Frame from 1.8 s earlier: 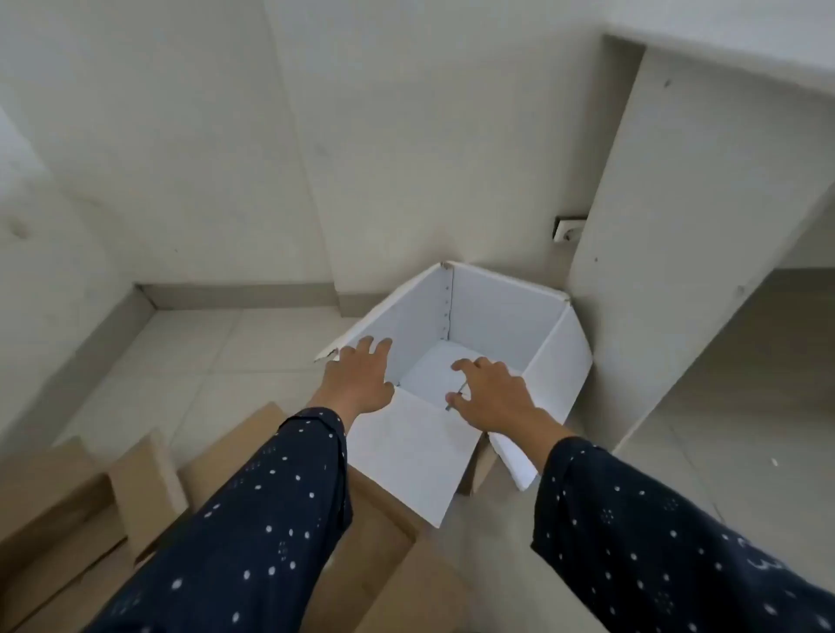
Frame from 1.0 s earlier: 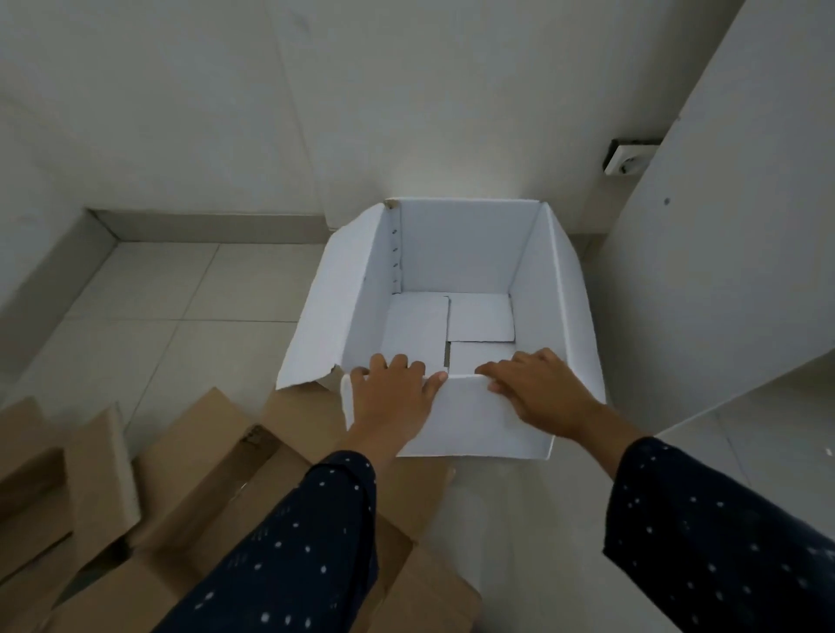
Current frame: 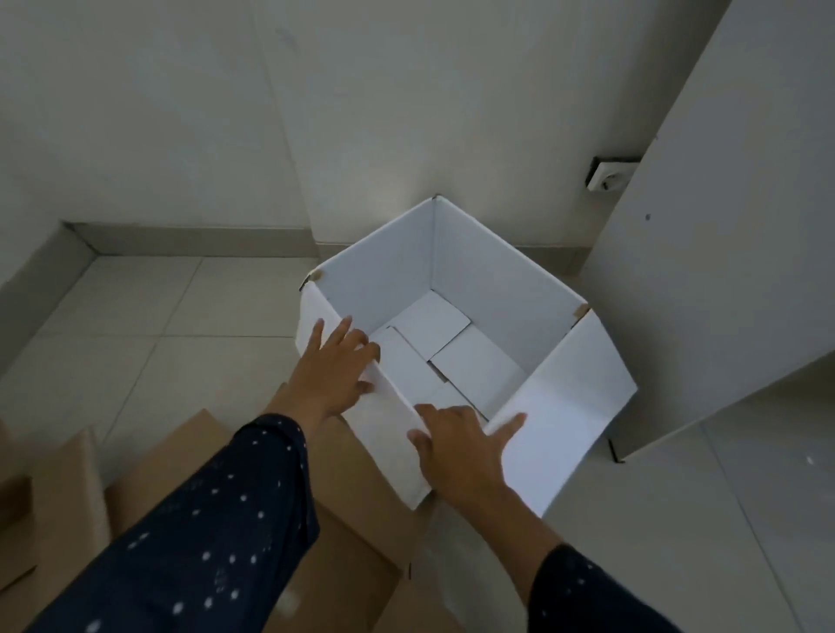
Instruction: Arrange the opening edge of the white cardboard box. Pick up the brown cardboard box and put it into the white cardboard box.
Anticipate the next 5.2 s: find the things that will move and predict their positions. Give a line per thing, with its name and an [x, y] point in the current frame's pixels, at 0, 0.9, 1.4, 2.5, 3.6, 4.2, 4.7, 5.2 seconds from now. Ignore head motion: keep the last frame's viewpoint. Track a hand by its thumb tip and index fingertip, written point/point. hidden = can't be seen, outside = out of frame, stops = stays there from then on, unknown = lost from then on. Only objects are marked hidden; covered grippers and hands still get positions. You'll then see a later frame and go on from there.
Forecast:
white cardboard box: [450, 339] [472, 308] [477, 318] [468, 315] stops
larger brown cardboard box: [320, 535] [320, 535] [320, 535] [252, 461] [208, 352] [242, 345] [234, 347] [235, 350]
left hand: [370, 385]/[377, 357] [448, 361]/[401, 307] [369, 382]/[338, 325] [230, 519]/[204, 477] [173, 431]/[180, 404] [208, 397]/[162, 373] [207, 403]/[162, 374] outside
right hand: [407, 427]/[415, 408] [541, 336]/[605, 309] [458, 368]/[464, 339] [348, 487]/[357, 502] [277, 385]/[270, 353] [273, 393]/[284, 386] [253, 402]/[262, 373] [63, 507]/[73, 474]

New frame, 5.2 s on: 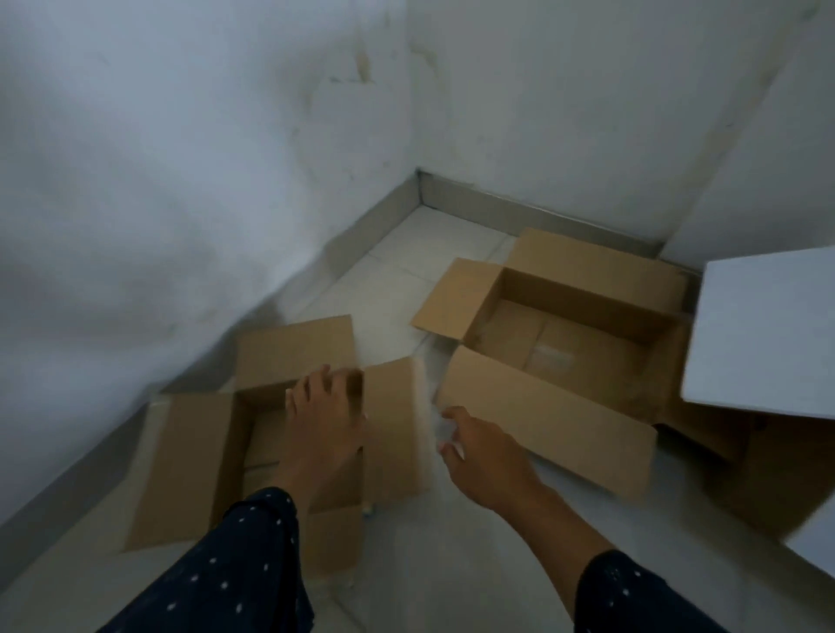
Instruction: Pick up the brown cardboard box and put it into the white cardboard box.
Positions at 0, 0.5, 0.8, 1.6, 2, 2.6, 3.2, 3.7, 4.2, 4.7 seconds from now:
larger brown cardboard box: [564, 350] [564, 350] [564, 350] [565, 326] [575, 332] [582, 334] [606, 346] [587, 362] [563, 457] [543, 498]
smaller brown cardboard box: [287, 444] [329, 452] [348, 415] [378, 348] [388, 322] [385, 308] [377, 307] stops
left hand: [363, 416]/[347, 373] [260, 485]/[229, 435] [276, 417]/[269, 372] [359, 390]/[352, 385] [344, 348]/[339, 336] [420, 353]/[412, 322] [543, 343]/[522, 318] [506, 360]/[471, 371] [440, 471]/[421, 466] [421, 451]/[399, 459]
right hand: [438, 438]/[441, 408] [361, 474]/[392, 419] [391, 416]/[410, 368] [462, 330]/[461, 309] [482, 348]/[472, 323] [468, 365]/[468, 340] [641, 374]/[648, 346] [607, 421]/[602, 433] [607, 533]/[599, 539] [736, 607]/[794, 632]

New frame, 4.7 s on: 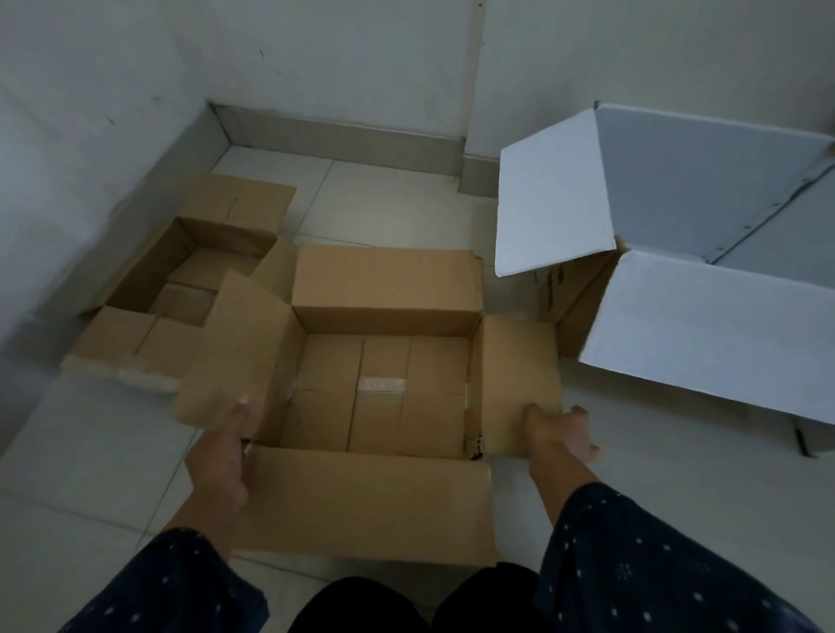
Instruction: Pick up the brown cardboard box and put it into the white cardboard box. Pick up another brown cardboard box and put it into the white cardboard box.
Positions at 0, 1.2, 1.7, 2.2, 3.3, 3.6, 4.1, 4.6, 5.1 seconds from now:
larger brown cardboard box: [381, 389] [431, 158] [734, 107] [667, 250] [613, 272] [670, 248] stops
smaller brown cardboard box: [189, 281] [189, 281] [189, 281] [189, 281] [189, 281] [189, 281] [189, 281] [207, 285] [266, 295]
left hand: [252, 391]/[242, 408] outside/[72, 16] outside [667, 136]/[682, 72] [616, 210]/[604, 176] [497, 207]/[470, 164] [167, 320]/[149, 295] [191, 335]/[189, 322] [152, 326]/[104, 365]
right hand: [532, 410]/[571, 410] outside outside outside [809, 253]/[817, 232] [668, 186]/[685, 163] [282, 281]/[303, 258] [253, 321]/[297, 327] [339, 275]/[352, 265]

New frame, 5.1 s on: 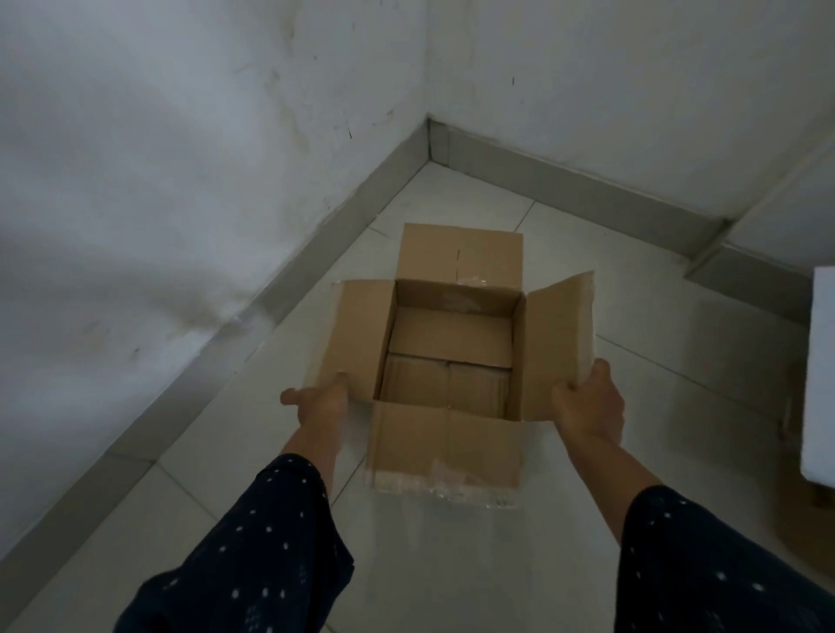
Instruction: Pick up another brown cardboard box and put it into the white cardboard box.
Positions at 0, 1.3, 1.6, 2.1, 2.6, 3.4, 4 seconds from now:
white cardboard box: [815, 431] [815, 431] [815, 431] [815, 431] [815, 431] [727, 410] [718, 376]
smaller brown cardboard box: [450, 359] outside outside outside outside outside [823, 357]

